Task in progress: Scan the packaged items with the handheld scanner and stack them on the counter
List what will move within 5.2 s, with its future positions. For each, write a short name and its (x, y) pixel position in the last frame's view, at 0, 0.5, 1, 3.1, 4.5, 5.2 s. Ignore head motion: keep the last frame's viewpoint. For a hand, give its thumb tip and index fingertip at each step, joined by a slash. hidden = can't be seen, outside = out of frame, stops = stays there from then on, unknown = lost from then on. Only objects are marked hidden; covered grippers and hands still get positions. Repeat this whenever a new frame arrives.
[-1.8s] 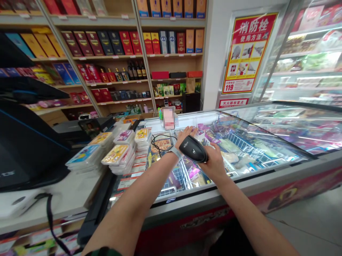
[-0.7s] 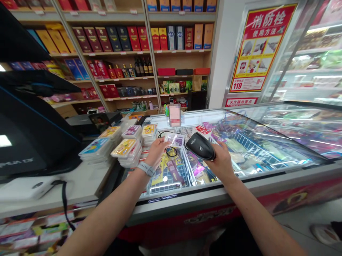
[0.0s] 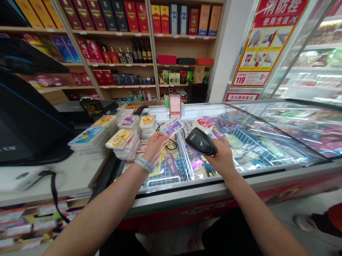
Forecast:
clear pack with purple label: (173, 128) (172, 127) (171, 127) (146, 145) stops
clear pack with red label: (204, 125) (204, 125) (204, 125) hidden hidden (170, 128)

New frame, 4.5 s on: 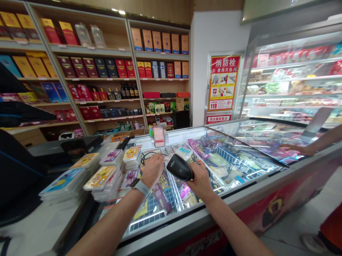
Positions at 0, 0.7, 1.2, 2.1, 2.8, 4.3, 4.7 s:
clear pack with red label: hidden (150, 160) (151, 161) (146, 159) (128, 177) stops
left hand: (164, 162)/(166, 160) (154, 166)/(153, 166) (155, 169)/(153, 167) (143, 166)/(141, 167) (124, 187)/(127, 190) unknown

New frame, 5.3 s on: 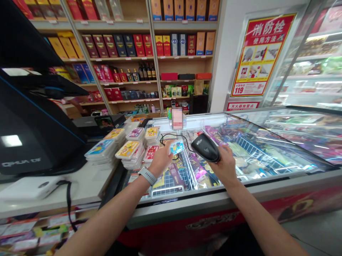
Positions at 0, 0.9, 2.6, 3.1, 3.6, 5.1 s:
black handheld barcode scanner: (206, 147) (206, 147) (200, 152) (200, 152) (200, 152) (203, 150)
clear pack with light blue label: (176, 147) (178, 149) (174, 139) (153, 138) (154, 150) (151, 151)
left hand: (171, 154)/(173, 140) (179, 159)/(174, 146) (167, 143)/(171, 144) (154, 144)/(153, 139) (156, 157)/(152, 152) (208, 142)/(204, 136)

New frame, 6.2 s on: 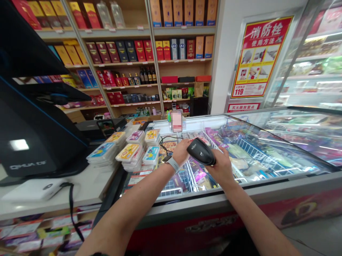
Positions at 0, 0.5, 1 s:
clear pack with red label: hidden (177, 144) (171, 142)
left hand: (193, 147)/(195, 149) (172, 149)/(172, 147) (174, 151)/(171, 150)

